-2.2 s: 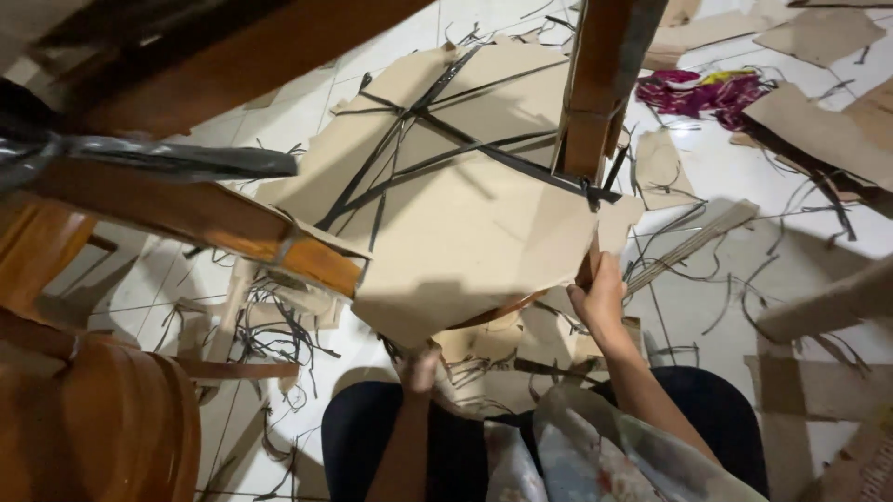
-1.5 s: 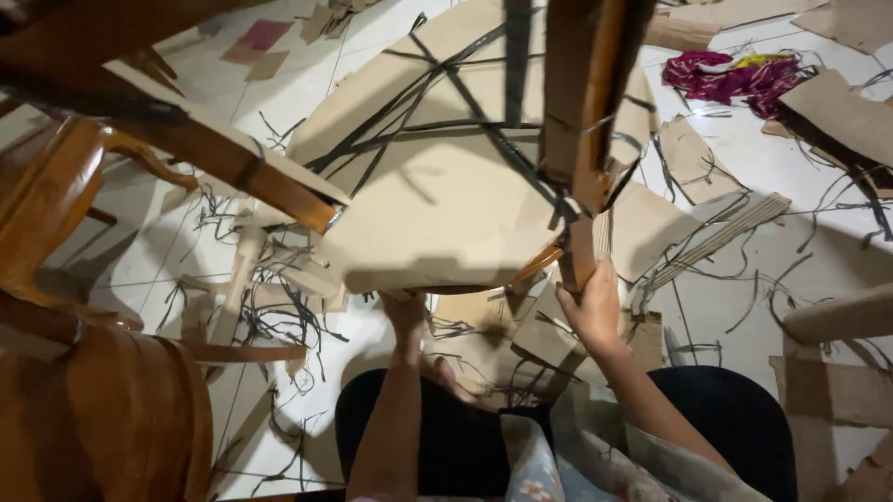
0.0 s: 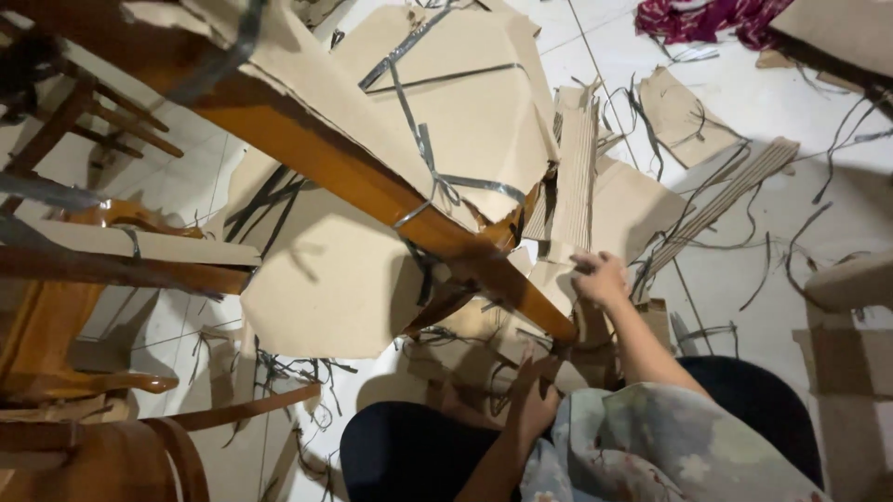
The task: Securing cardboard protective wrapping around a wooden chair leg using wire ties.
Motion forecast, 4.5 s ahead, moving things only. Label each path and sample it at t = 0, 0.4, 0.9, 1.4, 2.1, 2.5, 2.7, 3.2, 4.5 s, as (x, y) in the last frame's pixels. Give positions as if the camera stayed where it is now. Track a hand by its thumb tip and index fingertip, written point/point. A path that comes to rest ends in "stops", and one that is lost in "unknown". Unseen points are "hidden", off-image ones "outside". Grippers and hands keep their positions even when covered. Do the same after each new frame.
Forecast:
small curled cardboard piece: (593, 332) (593, 332) (587, 361) (513, 329) (521, 313) (509, 291) (509, 300) (544, 323) (547, 308)
left hand: (552, 390)/(552, 358) (554, 380)/(562, 355) (568, 394)/(523, 326) (505, 341)/(488, 325) (500, 325)/(494, 325) (504, 313)/(492, 310) (507, 312)/(500, 314) (532, 345)/(496, 334) (563, 345)/(544, 342)
right hand: (583, 283)/(576, 262) (607, 260)/(599, 244) (628, 355)/(622, 344) (529, 335)/(528, 307) (521, 316)/(541, 299) (511, 298)/(523, 272) (500, 315)/(518, 274) (656, 308)/(661, 298) (576, 371)/(573, 367)

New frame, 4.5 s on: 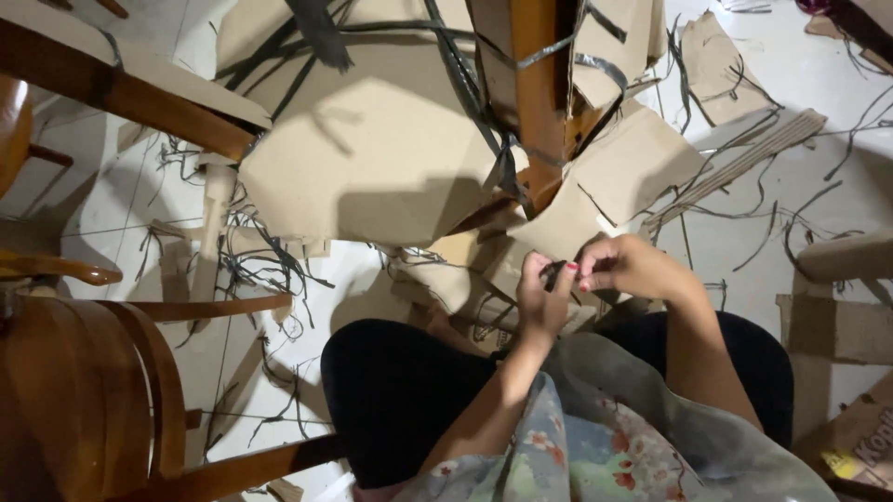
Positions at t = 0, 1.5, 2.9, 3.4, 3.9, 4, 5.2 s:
small curled cardboard piece: (562, 227) (562, 227) (541, 205) (541, 204) (543, 201) (540, 202) (544, 192)
black plastic tie: (561, 268) (596, 217) (509, 223) (507, 224) (502, 238) (501, 243) (575, 200)
left hand: (575, 262)/(553, 261) (524, 235)/(511, 225) (480, 206)/(493, 203) (516, 232)/(510, 217) (494, 254)/(499, 258) (514, 252)/(513, 259) (556, 216)/(579, 206)
right hand: (587, 286)/(584, 282) (676, 189)/(679, 192) (512, 231)/(525, 188) (516, 226)/(533, 193) (510, 207)/(541, 185) (508, 206)/(539, 181) (570, 230)/(574, 220)

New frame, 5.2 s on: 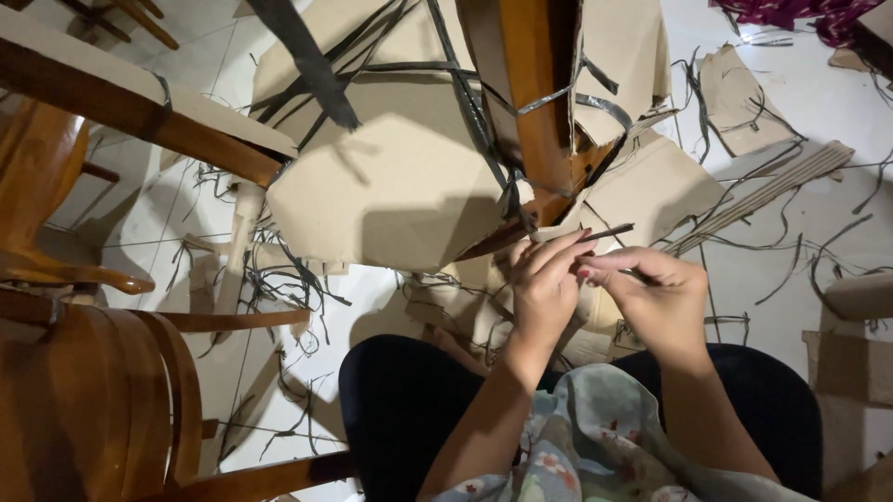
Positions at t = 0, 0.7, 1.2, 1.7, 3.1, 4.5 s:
black plastic tie: (593, 237) (583, 246) (569, 246) (549, 255) (539, 257) (551, 250)
left hand: (573, 251)/(597, 243) (571, 250)/(579, 249) (565, 248)/(548, 226) (549, 258)/(537, 243) (524, 245)/(520, 259) (558, 255)/(548, 259)
right hand: (587, 267)/(591, 258) (580, 256)/(583, 248) (586, 251)/(571, 254) (569, 253)/(567, 258) (549, 274)/(555, 289) (566, 262)/(568, 266)

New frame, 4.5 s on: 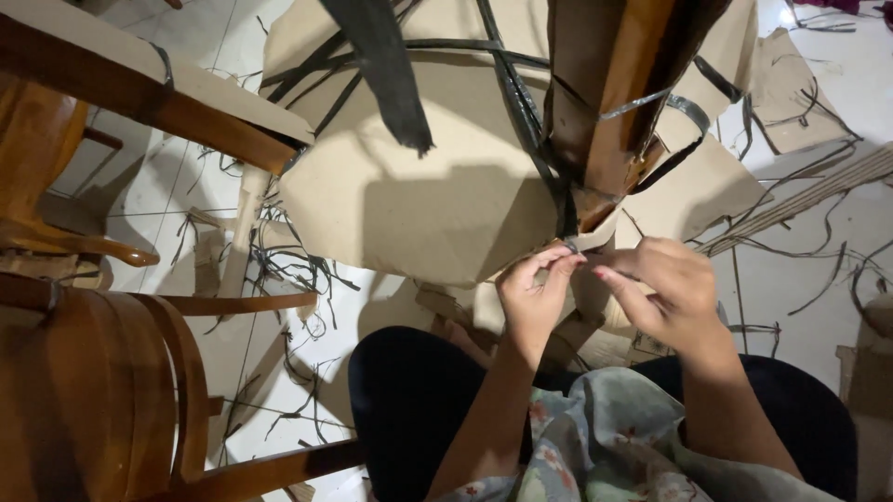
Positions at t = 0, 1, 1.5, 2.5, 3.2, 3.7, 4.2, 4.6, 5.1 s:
black plastic tie: (578, 251) (568, 252) (559, 248) (566, 249) (580, 258) (583, 265) (591, 260) (617, 257) (617, 257)
left hand: (582, 255)/(572, 259) (571, 255)/(569, 249) (577, 258)/(545, 253) (570, 252)/(543, 259) (572, 258)/(553, 245) (570, 267)/(541, 261) (556, 259)/(548, 262) (573, 299)/(568, 287) (533, 318)/(530, 304)
right hand: (598, 267)/(599, 270) (585, 261)/(580, 259) (577, 256)/(573, 247) (585, 257)/(582, 250) (583, 261)/(576, 262) (583, 267)/(584, 256) (607, 250)/(619, 258) (714, 297)/(711, 285) (613, 348)/(622, 346)

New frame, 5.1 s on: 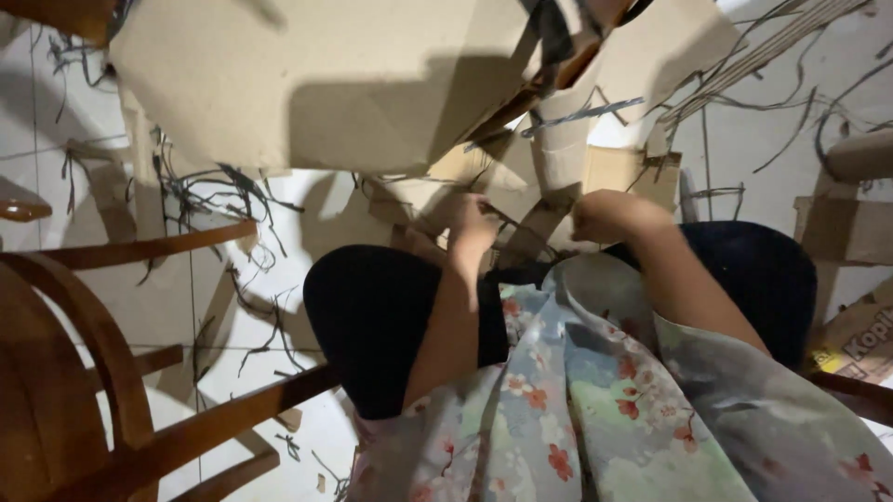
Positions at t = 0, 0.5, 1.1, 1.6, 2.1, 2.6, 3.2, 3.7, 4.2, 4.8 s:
black plastic tie: (527, 230) (512, 215) (560, 203) (550, 176) (560, 178) (670, 51) (538, 153) (552, 169) (569, 172) (566, 165)
left hand: (493, 217)/(489, 203) (501, 234)/(498, 220) (528, 174)/(545, 173) (540, 173)/(549, 172) (553, 174)/(560, 168) (500, 169)/(505, 157) (499, 136)/(491, 120) (505, 191)/(511, 187) (556, 178)/(566, 169) (557, 174)/(571, 165)
right hand: (576, 235)/(585, 232) (534, 228)/(539, 226) (585, 228)/(584, 225) (581, 167)/(569, 173) (589, 171)/(576, 173) (715, 81)/(712, 88) (574, 120)/(563, 106) (579, 142)/(578, 138) (584, 192)/(579, 195) (578, 183)/(579, 157)

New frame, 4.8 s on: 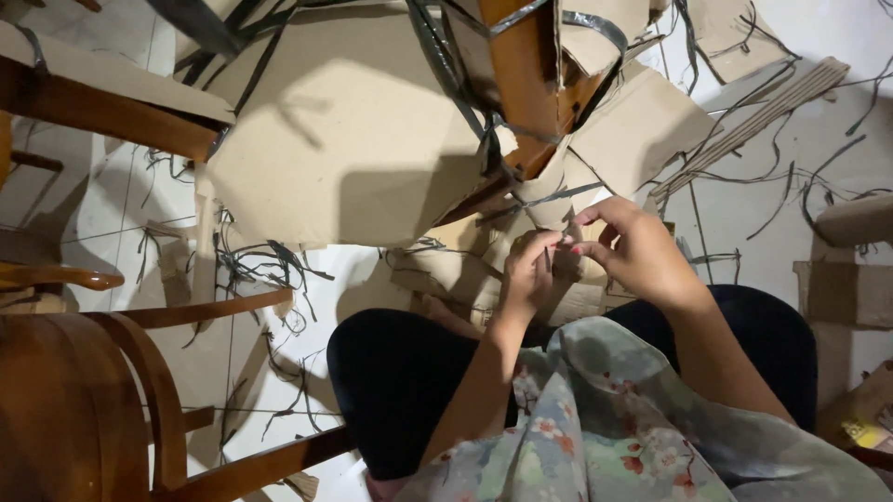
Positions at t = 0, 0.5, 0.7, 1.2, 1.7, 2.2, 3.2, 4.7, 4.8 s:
black plastic tie: (567, 234) (566, 236) (560, 240) (546, 235) (552, 250) (555, 255) (538, 236) (549, 232) (556, 240)
left hand: (558, 243)/(571, 234) (551, 242)/(569, 231) (549, 235)/(553, 230) (545, 232)/(534, 220) (548, 247)/(547, 244) (515, 235)/(528, 237) (551, 237)/(546, 240) (560, 245)/(559, 250) (560, 244)/(555, 245)
right hand: (578, 250)/(578, 227) (570, 246)/(571, 240) (572, 243)/(569, 245) (575, 239)/(563, 241) (558, 260)/(560, 261) (565, 252)/(570, 249) (567, 241)/(585, 245) (568, 254)/(569, 247) (572, 250)/(568, 245)

